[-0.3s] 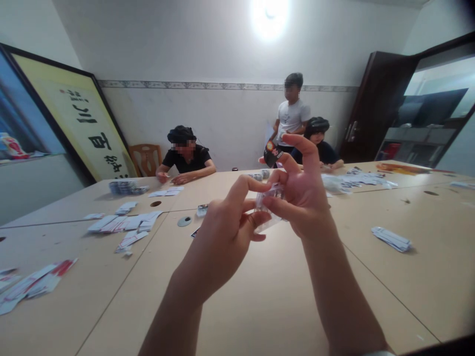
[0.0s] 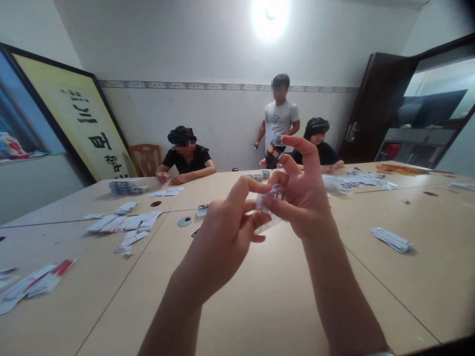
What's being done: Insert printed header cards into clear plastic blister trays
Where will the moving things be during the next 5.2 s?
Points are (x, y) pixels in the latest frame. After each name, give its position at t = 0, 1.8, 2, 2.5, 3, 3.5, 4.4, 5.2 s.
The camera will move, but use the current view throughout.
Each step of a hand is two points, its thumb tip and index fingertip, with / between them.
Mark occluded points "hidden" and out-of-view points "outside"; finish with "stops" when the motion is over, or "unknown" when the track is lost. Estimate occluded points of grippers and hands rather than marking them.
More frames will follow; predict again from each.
clear plastic case of fishing hooks: (268, 210) (202, 196) (202, 203) (199, 203) (186, 192) (179, 182) stops
black printed label card: (272, 156) (270, 189) (270, 198) (267, 191) (267, 191) (258, 187) (250, 189) (217, 202)
stack of printed label cards: hidden (244, 198) (244, 198) (244, 198) (244, 198) (244, 198) (239, 199) (213, 223)
left hand: (269, 212)/(268, 200) (203, 193)/(199, 186) (202, 199)/(200, 192) (199, 197)/(199, 189) (184, 188)/(181, 180) (177, 181)/(173, 170) stops
right hand: (260, 204)/(285, 142) (260, 197)/(260, 193) (261, 206)/(260, 205) (256, 203)/(258, 198) (260, 199)/(260, 198) (253, 198)/(256, 197) (245, 200)/(250, 195) unknown

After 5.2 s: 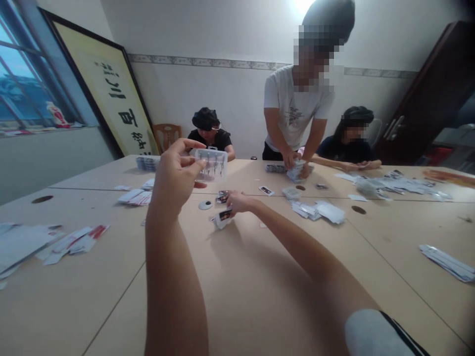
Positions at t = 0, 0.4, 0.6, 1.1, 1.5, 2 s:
clear plastic case of fishing hooks: (211, 164) (205, 165) (217, 173) (275, 184) (289, 185) (293, 190)
black printed label card: (238, 188) (217, 194) (227, 186) (296, 134) (309, 142) (312, 151)
stack of printed label cards: (234, 209) (219, 219) (219, 219) (219, 219) hidden hidden
left hand: (209, 163)/(205, 150) (206, 162)/(201, 151) (221, 167)/(215, 157) (290, 183)/(274, 166) (307, 182)/(286, 163) (310, 185)/(296, 160)

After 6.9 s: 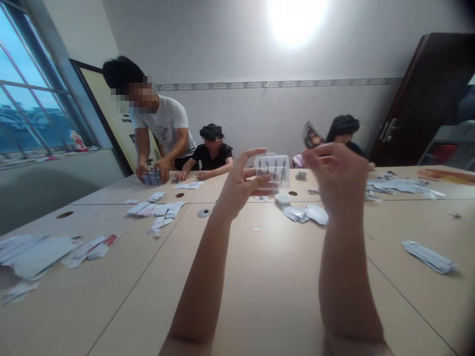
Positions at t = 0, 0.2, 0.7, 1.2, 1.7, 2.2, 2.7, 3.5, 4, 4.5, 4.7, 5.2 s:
clear plastic case of fishing hooks: (272, 173) (259, 168) (265, 174) (272, 181) (270, 183) (239, 178) (211, 175) (238, 175) (247, 181) (253, 182) (255, 181) (265, 179)
black printed label card: (312, 137) (347, 131) (320, 147) (291, 175) (331, 141) (348, 140) (351, 140) (318, 154) (297, 171) (287, 177) (283, 177) (281, 172)
left hand: (276, 177)/(267, 155) (264, 172)/(254, 151) unknown
right hand: (302, 152)/(308, 162) (347, 141)/(358, 132) (320, 151)/(330, 148) (291, 167)/(305, 172) (340, 153)/(348, 148) (361, 152)/(365, 147) (365, 153)/(372, 147) (330, 161)/(334, 158) (304, 169)/(309, 172) (287, 176)/(298, 176) (285, 176)/(297, 177) (280, 172)/(294, 175)

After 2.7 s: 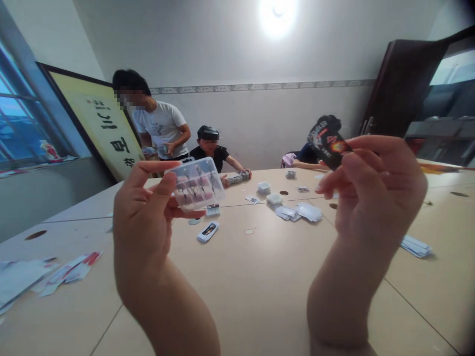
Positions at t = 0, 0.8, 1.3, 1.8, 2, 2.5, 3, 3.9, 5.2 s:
clear plastic case of fishing hooks: (196, 184) (225, 181) (235, 186) (240, 187) (242, 186) (251, 185) (258, 189) (262, 195) (257, 185)
black printed label card: (329, 143) (300, 158) (282, 175) (273, 181) (269, 182) (266, 177) (262, 184) (265, 185) (267, 179)
left hand: (179, 172)/(178, 169) (211, 178)/(213, 167) (225, 181)/(231, 171) (228, 177)/(234, 168) (230, 180)/(237, 166) (237, 171)/(245, 165) (247, 174)/(254, 164) (250, 176)/(257, 168) (253, 177)/(249, 172)
right hand: (342, 155)/(348, 149) (311, 164)/(314, 161) (288, 173)/(293, 175) (272, 181)/(284, 179) (270, 181)/(282, 180) (264, 177)/(279, 179) (266, 177)/(275, 183) (271, 178)/(279, 184) (270, 176)/(278, 178)

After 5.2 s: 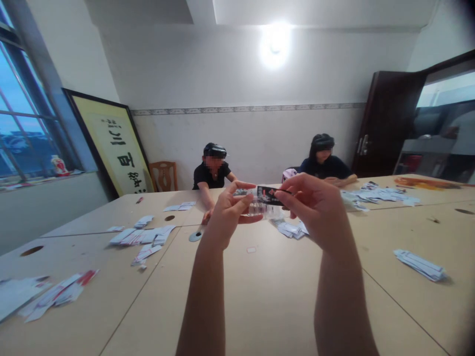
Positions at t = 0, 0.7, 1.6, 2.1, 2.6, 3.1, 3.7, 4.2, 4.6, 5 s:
clear plastic case of fishing hooks: (263, 202) (264, 211) (264, 214) stops
black printed label card: (272, 196) (265, 203) stops
left hand: (259, 193)/(255, 189) (255, 197)/(254, 193) (249, 198)/(255, 195) (250, 197)/(254, 197) (254, 201)/(253, 197) (253, 200)/(253, 194) (255, 200)/(249, 198) stops
right hand: (276, 193)/(283, 195) (267, 196)/(275, 203) stops

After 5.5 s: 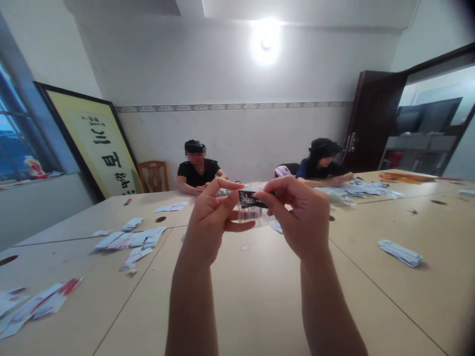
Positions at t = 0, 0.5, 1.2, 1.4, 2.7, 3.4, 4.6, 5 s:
clear plastic case of fishing hooks: (254, 206) (256, 205) (241, 195) (249, 197) (239, 202) (237, 205) (234, 194) (247, 200)
black printed label card: (255, 199) (257, 199) (273, 197) (255, 202) (243, 200) hidden (261, 184) (248, 197)
left hand: (246, 190)/(239, 193) (249, 190)/(243, 190) (234, 185)/(231, 186) (240, 187)/(235, 187) (230, 190)/(227, 190) (233, 194)/(231, 194) (228, 185)/(224, 186) (236, 190)/(232, 189)
right hand: (258, 192)/(264, 200) (260, 189)/(266, 198) (274, 187)/(285, 194) (258, 193)/(267, 198) (243, 192)/(251, 197) unknown

